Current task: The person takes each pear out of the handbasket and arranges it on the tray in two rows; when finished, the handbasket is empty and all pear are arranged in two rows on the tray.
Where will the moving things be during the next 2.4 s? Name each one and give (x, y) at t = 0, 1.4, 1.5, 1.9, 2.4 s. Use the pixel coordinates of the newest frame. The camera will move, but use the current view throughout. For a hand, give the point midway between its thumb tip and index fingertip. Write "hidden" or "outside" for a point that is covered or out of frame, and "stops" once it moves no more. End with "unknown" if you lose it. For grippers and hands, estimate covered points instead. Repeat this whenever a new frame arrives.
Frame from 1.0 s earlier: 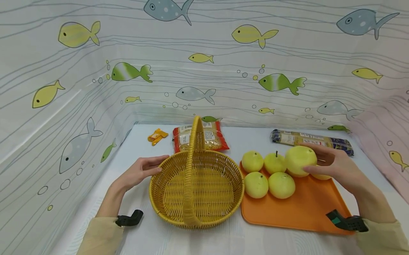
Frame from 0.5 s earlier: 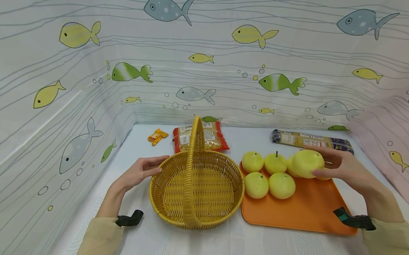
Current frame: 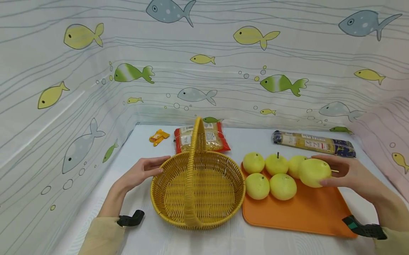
yellow pear: (314, 173) (312, 196) (312, 196) (312, 192) (310, 190)
right hand: (313, 168) (311, 192) (311, 192) (311, 189) (310, 188)

